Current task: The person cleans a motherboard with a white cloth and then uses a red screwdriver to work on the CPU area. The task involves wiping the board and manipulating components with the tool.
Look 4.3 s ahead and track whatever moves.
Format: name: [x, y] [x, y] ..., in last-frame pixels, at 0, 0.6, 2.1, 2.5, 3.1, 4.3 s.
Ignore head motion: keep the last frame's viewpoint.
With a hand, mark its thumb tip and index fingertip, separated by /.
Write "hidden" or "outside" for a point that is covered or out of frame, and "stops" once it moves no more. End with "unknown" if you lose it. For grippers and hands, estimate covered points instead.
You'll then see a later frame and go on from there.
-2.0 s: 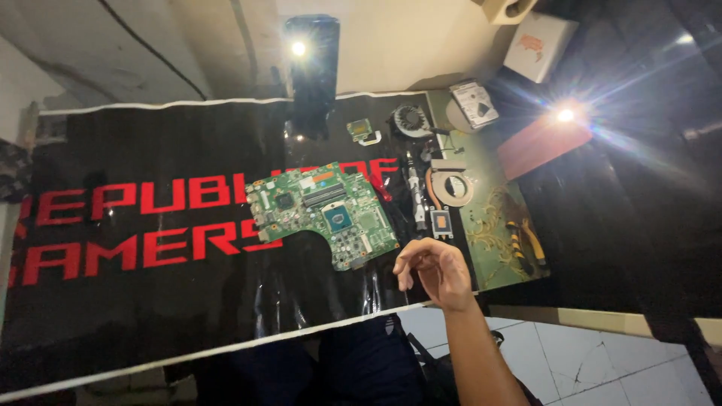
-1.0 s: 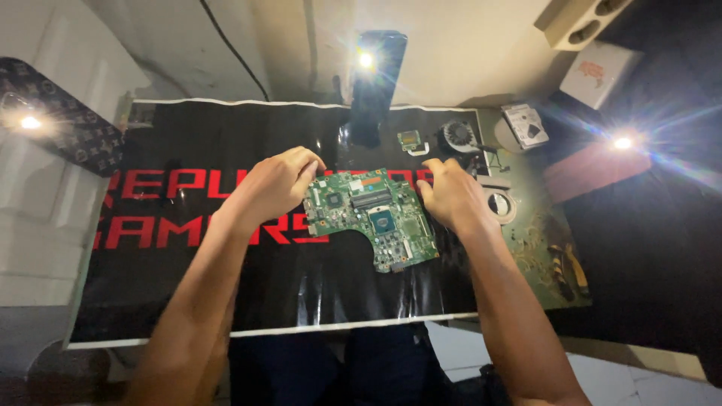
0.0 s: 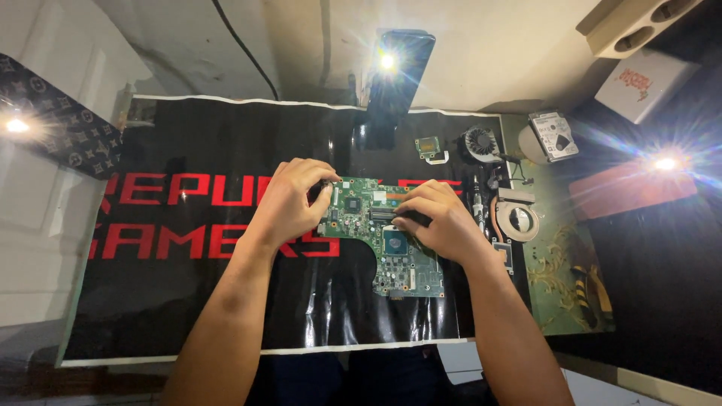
green laptop motherboard: [386, 229] [385, 230] [398, 239] stops
white tissue sheet: hidden hidden outside [686, 172] [365, 224] [292, 221]
left hand: [329, 190]/[338, 182] [306, 184]/[333, 173] unknown
right hand: [393, 219]/[396, 211] [424, 196]/[412, 181] outside outside [375, 227]/[387, 194] [508, 230]/[509, 219]

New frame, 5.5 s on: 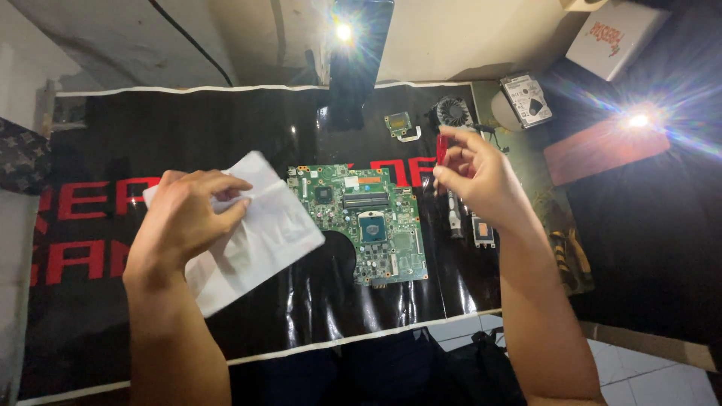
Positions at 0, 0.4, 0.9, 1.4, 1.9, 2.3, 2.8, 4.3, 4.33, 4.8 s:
white tissue sheet: [243, 235] [234, 223] [227, 219] [245, 233] [287, 247] [290, 224] [318, 244] [301, 313] [301, 313] [306, 308]
red screwdriver: [441, 153] [426, 156] [423, 153] [429, 173] [433, 189] stops
left hand: [249, 203]/[248, 190] [291, 200]/[289, 184] [304, 199]/[306, 179] [248, 188]/[240, 177] [277, 212]/[273, 201] [293, 209]/[292, 189] [310, 214]/[309, 200] [308, 311]/[307, 260] [310, 310]/[308, 258] [318, 299]/[316, 252]
right hand: [432, 176]/[437, 134] [423, 165]/[435, 125] [417, 168]/[435, 125] [418, 169]/[418, 153] [343, 237]/[331, 172] [324, 222]/[332, 226] [331, 252]/[337, 239] [343, 304]/[350, 323] [343, 304]/[351, 324] [346, 301]/[357, 330]

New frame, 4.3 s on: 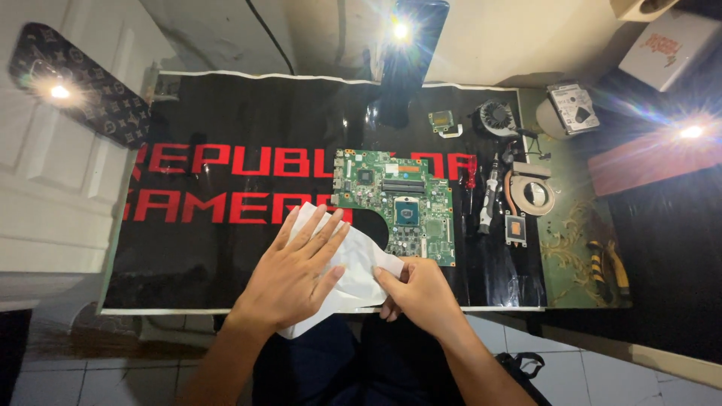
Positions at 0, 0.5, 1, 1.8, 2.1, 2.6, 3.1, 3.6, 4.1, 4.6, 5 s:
white tissue sheet: [337, 268] [342, 266] [343, 267] [339, 267] [339, 268] [311, 261] [311, 261] [306, 263] [271, 246] [248, 217] [248, 217]
small scrap of white tissue: hidden hidden hidden hidden hidden hidden hidden [391, 276] [438, 258] [429, 206] [407, 174]
left hand: [345, 269]/[349, 223] [353, 262]/[356, 222] [355, 261]/[355, 221] [356, 262]/[355, 220] [357, 264]/[354, 220] [360, 272]/[364, 228] [375, 285]/[374, 239] [373, 283]/[368, 236] [329, 257]/[319, 212] [377, 197]/[386, 182] [406, 173]/[407, 170]
right hand: [374, 272]/[380, 291] [378, 269]/[384, 297] [377, 274]/[381, 299] [381, 272]/[380, 301] [382, 266]/[381, 287] [373, 257]/[373, 269] [382, 260]/[375, 266] [382, 278]/[383, 266] [431, 259]/[433, 249] [431, 208]/[432, 200] [412, 175]/[411, 167]

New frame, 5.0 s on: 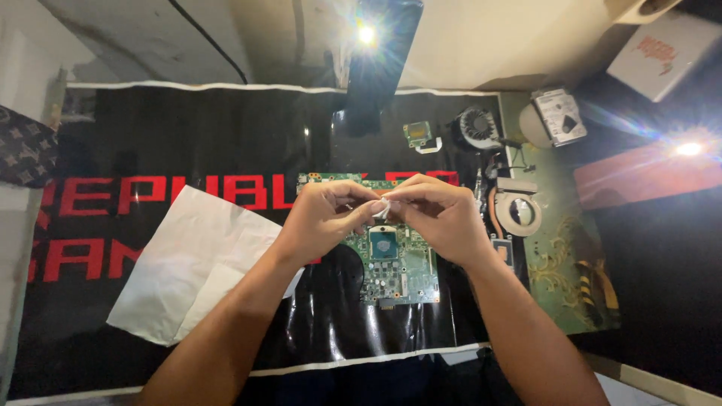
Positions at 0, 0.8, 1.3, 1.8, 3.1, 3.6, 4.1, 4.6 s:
small scrap of white tissue: [382, 209] [384, 201] [421, 207] [393, 233] [370, 194] [363, 190] stops
left hand: [381, 207]/[382, 201] [382, 206]/[384, 186] [351, 242]/[355, 179] [353, 249]/[348, 181] [373, 211]/[374, 193] [354, 190]/[355, 188] stops
right hand: [388, 209]/[386, 201] [381, 213]/[384, 197] [427, 208]/[421, 204] [403, 235]/[399, 231] [377, 201]/[375, 193] [450, 192]/[459, 166] [439, 235]/[456, 212] [435, 234]/[457, 205]

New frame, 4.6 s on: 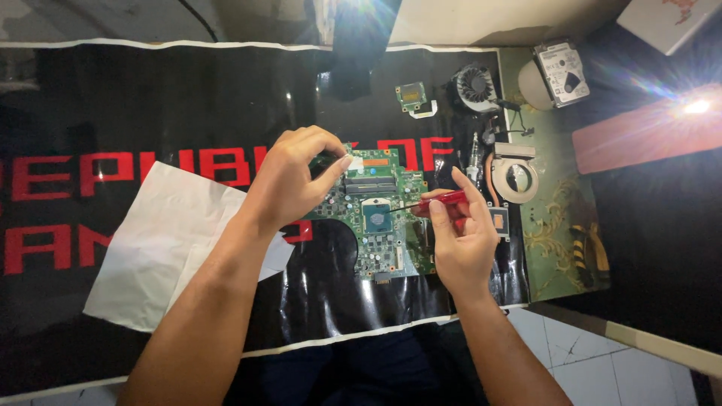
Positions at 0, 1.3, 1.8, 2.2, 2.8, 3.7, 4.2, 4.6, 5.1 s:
right hand: [431, 205]/[453, 173] [429, 206]/[446, 175] [427, 205]/[443, 176] stops

